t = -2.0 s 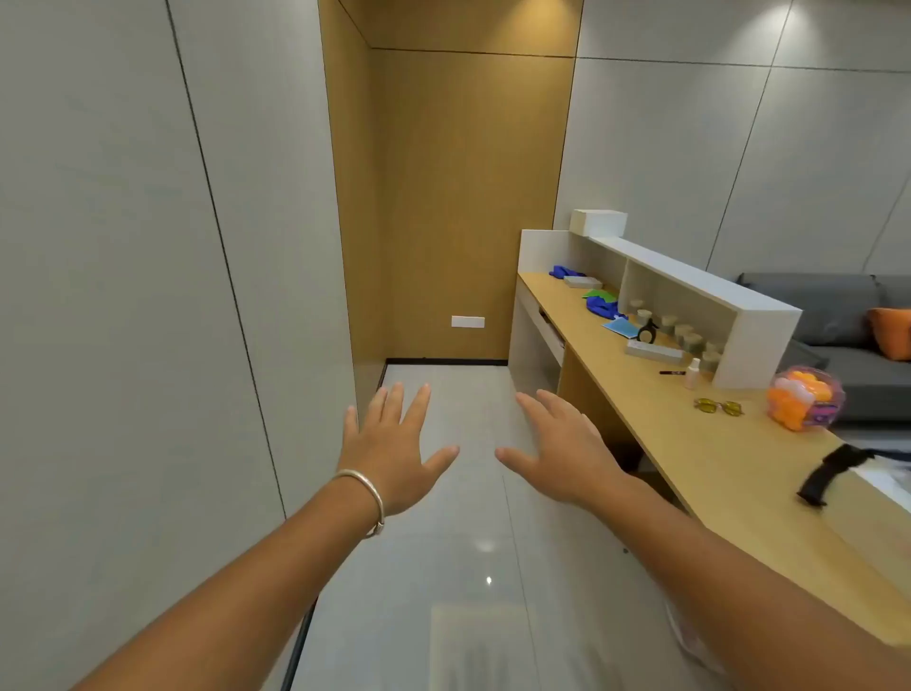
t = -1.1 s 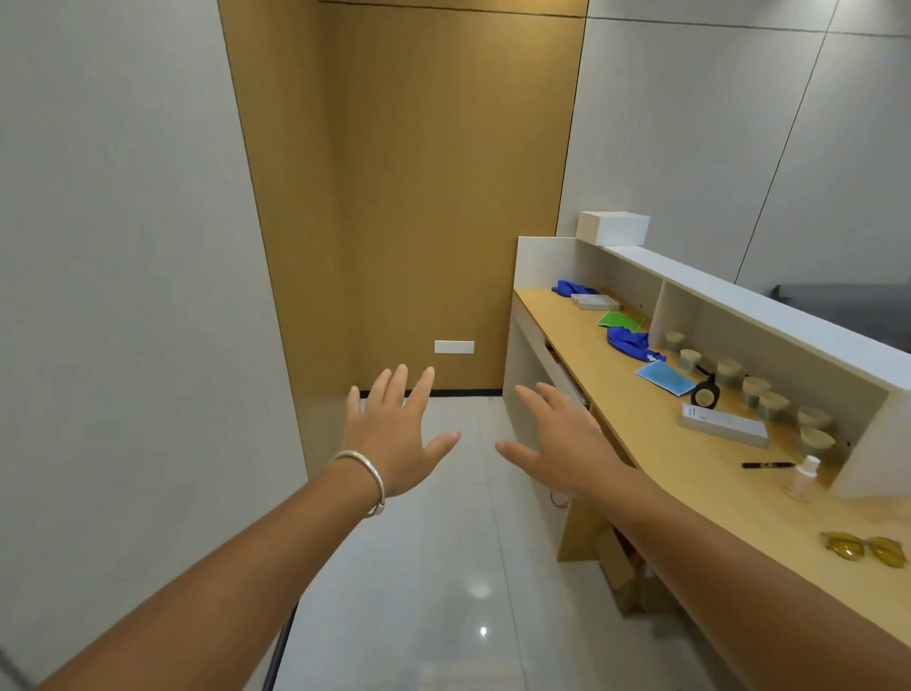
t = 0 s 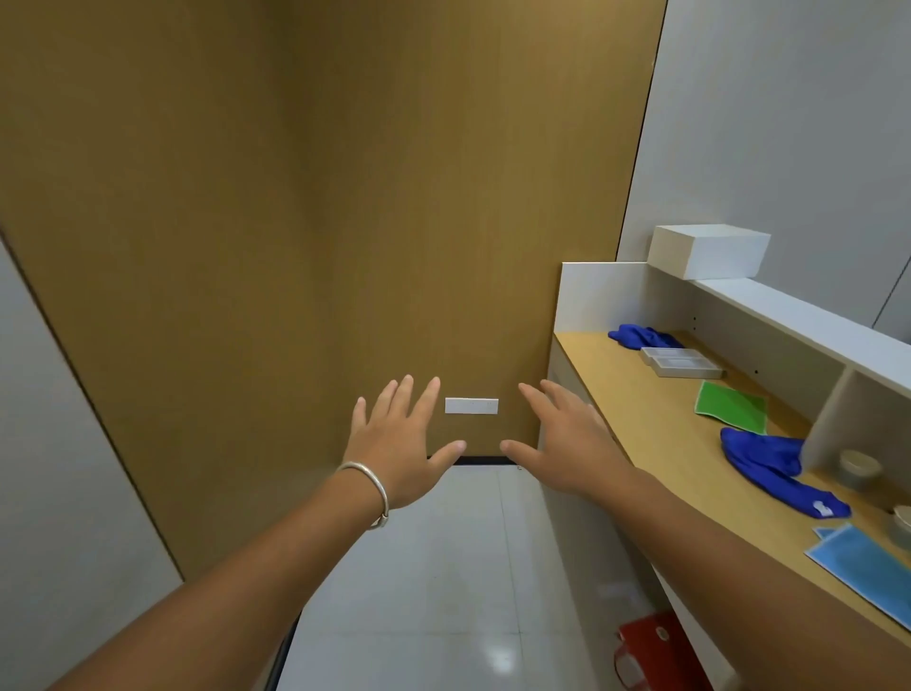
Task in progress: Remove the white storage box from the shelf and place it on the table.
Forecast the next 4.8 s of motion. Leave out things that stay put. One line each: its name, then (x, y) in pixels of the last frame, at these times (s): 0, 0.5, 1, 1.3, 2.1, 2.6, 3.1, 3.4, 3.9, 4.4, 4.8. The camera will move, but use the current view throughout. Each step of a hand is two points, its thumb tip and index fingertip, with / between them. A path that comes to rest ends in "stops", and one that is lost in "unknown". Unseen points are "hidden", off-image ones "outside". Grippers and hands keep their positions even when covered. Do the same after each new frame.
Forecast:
white storage box: (707, 251) (707, 251) (707, 251) (707, 251) (707, 251) (707, 251) (707, 251) (707, 251) (697, 258) (668, 263) (620, 294)
left hand: (461, 436)/(433, 373) (450, 317)/(437, 283) (444, 286)/(435, 262) (462, 259)/(453, 237) (580, 253)/(587, 238) (622, 254)/(631, 241) (663, 241)/(656, 237) (676, 231)/(661, 236) (673, 231)/(664, 236) (627, 246)/(640, 239) (593, 273)/(609, 268)
right hand: (500, 436)/(522, 377) (472, 322)/(490, 291) (458, 286)/(470, 263) (476, 260)/(488, 242) (599, 259)/(622, 247) (639, 266)/(668, 256) (717, 250)/(746, 245) (756, 227)/(771, 238) (753, 238)/(762, 243) (710, 252)/(708, 258) (634, 293)/(631, 294)

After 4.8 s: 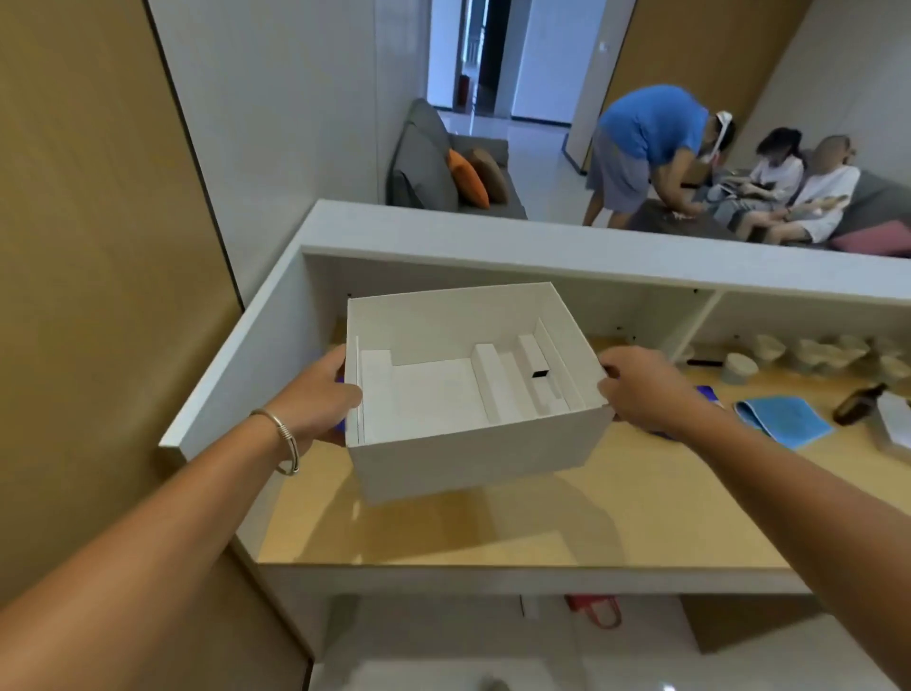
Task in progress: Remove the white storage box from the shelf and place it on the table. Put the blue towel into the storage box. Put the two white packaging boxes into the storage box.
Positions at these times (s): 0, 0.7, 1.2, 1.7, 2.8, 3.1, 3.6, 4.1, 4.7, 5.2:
white storage box: (473, 389) (457, 480) stops
dark blue towel: (371, 383) (371, 383) (371, 383) (371, 383) (382, 353) (424, 363) (436, 470) (431, 481) stops
left hand: (357, 396)/(385, 352) (358, 482)/(384, 436) (386, 460)/(377, 418) (359, 375)/(346, 351) (372, 341)/(370, 341) (425, 352)/(419, 345) (442, 441)/(426, 414) (426, 356)/(411, 328) (438, 396)/(413, 358) (439, 394)/(412, 351)
right hand: (617, 385)/(616, 393) (574, 500)/(565, 507) (539, 473)/(546, 430) (477, 379)/(486, 348) (471, 365)/(477, 334) (503, 388)/(508, 350) (517, 405)/(524, 369) (491, 366)/(501, 339) (471, 395)/(490, 354) (471, 389)/(486, 360)

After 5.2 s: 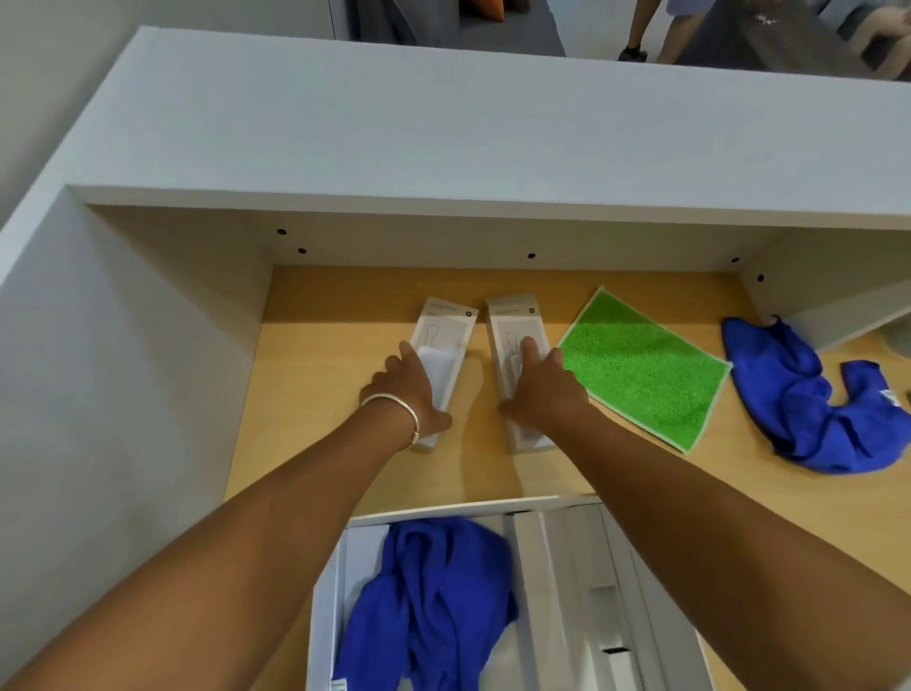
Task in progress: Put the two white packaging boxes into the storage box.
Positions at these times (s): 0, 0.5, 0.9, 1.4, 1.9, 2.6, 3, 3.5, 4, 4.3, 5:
white storage box: (501, 606) (501, 606) (501, 606) (501, 606) (501, 606) (511, 651) (510, 630) (534, 631) (664, 612) (795, 604) (889, 624)
white packaging box: (440, 363) (392, 352) (395, 602) (400, 643) (394, 588) (765, 630) stops
white packaging box: (521, 370) (574, 350) (632, 435) (598, 579) (582, 572) (499, 632) (484, 596) outside stops
left hand: (449, 423)/(400, 340) (427, 417)/(369, 324) outside/(381, 558) outside/(397, 640) outside/(394, 625) outside/(306, 632) outside/(312, 623) outside/(341, 586) (538, 659)/(532, 568) (722, 651)/(705, 559) (744, 444)/(697, 391)
right hand: (502, 406)/(526, 349) (548, 394)/(591, 314) (619, 538)/(671, 420) outside/(632, 563) outside/(622, 580) outside/(525, 640) outside/(490, 627) outside/(575, 604) (819, 665)/(836, 567) outside outside

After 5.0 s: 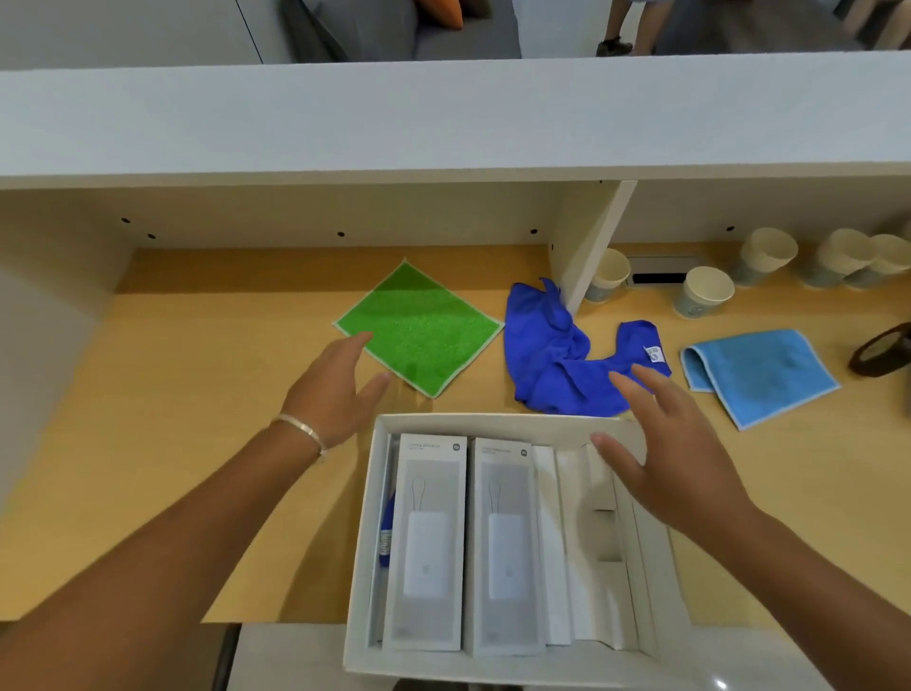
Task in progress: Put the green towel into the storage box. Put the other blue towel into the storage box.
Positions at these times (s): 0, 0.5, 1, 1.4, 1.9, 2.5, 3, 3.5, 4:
green towel: (419, 328) (419, 328) (434, 360) (459, 382) (466, 531) stops
dark blue towel: (574, 356) (574, 356) (574, 356) (574, 356) (574, 356) (565, 357) (566, 382) (476, 408) (478, 539)
left hand: (386, 372)/(368, 331) (444, 364)/(426, 303) (405, 359)/(420, 345) (411, 428)/(433, 402) (491, 598)/(477, 520) (564, 377)/(553, 308) (546, 380)/(550, 357) (475, 445)/(478, 372) (450, 590)/(460, 521)
right hand: (598, 438)/(616, 379) (517, 360)/(536, 313) (532, 370)/(554, 321) (584, 419)/(602, 350) (590, 449)/(603, 376) (586, 365)/(610, 317) (632, 382)/(659, 340) (659, 427)/(681, 365) (652, 521)/(661, 445)

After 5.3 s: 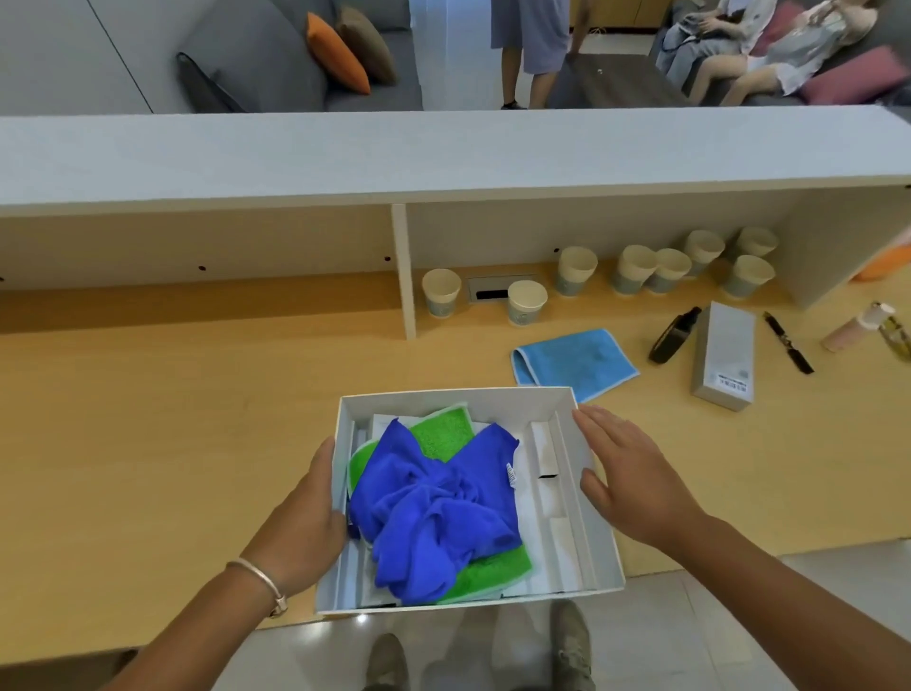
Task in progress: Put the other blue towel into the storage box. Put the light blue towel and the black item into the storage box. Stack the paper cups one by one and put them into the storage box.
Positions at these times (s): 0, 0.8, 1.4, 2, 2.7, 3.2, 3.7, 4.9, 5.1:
white storage box: (464, 499) (595, 484) stops
light blue towel: (575, 363) (575, 363) (581, 366) (585, 329) (535, 433) (538, 433) (543, 445) (530, 464) (530, 464)
black bottle: (673, 336) (673, 336) (673, 336) (670, 337) (715, 321) (700, 413) (657, 414) (654, 425) (654, 425)
left hand: (340, 512)/(341, 431) (526, 419)/(498, 362) (562, 374)/(557, 329) (550, 318)/(563, 321) (553, 462)/(520, 422) (559, 450)/(539, 444) (562, 444)/(554, 418) (543, 367)/(525, 330) (497, 317)/(467, 287)
right hand: (584, 468)/(576, 408) (728, 396)/(717, 351) (659, 310)/(675, 266) (655, 358)/(674, 318) (707, 346)/(721, 308) (712, 451)/(693, 387) (669, 438)/(665, 403) (625, 363)/(613, 311) (577, 328)/(575, 281)

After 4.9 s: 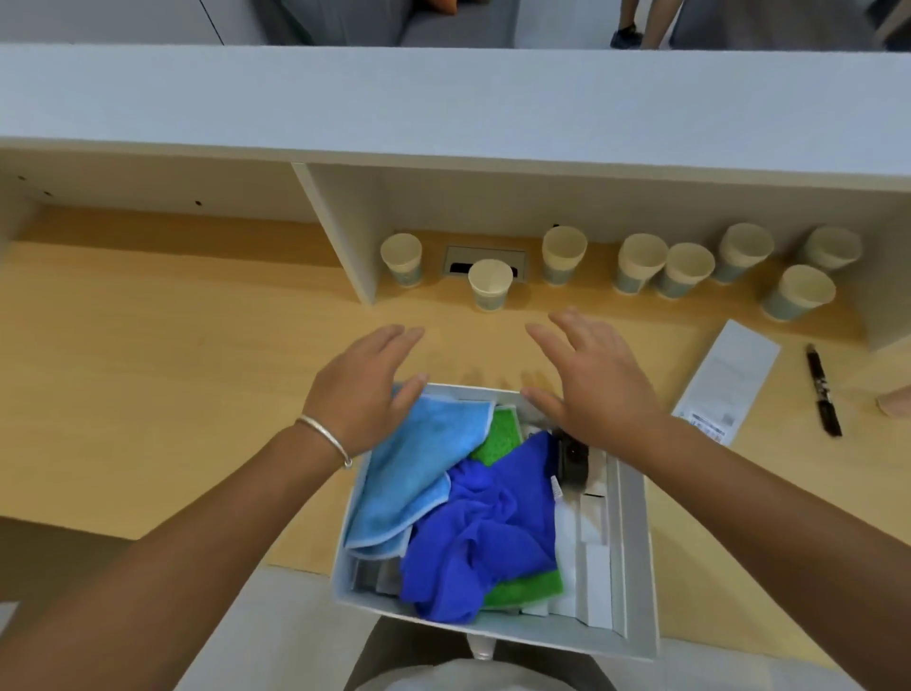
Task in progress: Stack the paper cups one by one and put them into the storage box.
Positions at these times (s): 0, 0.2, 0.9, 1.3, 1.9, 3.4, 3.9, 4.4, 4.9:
paper cup: (403, 258) (403, 258) (409, 254) (466, 236) (482, 277) (502, 307) (511, 312) (529, 323) (564, 333)
paper cup: (490, 282) (490, 282) (490, 282) (490, 282) (490, 282) (499, 313) (510, 318) (529, 327) (564, 337)
paper cup: (562, 254) (562, 254) (562, 254) (562, 254) (562, 254) (527, 261) (513, 298) (531, 318) (566, 328)
left hand: (421, 373)/(418, 326) (412, 304)/(392, 264) (432, 262)/(403, 243) (490, 251)/(467, 217) (501, 296)/(481, 260) (512, 332)/(508, 299) (516, 332)/(516, 301) (537, 345)/(535, 306) (574, 356)/(566, 320)
right hand: (522, 387)/(531, 321) (500, 332)/(515, 275) (480, 308)/(510, 249) (536, 324)/(568, 265) (557, 325)/(589, 276) (508, 277)/(537, 231) (502, 316)/(516, 262) (564, 305)/(593, 266) (619, 272)/(657, 225)

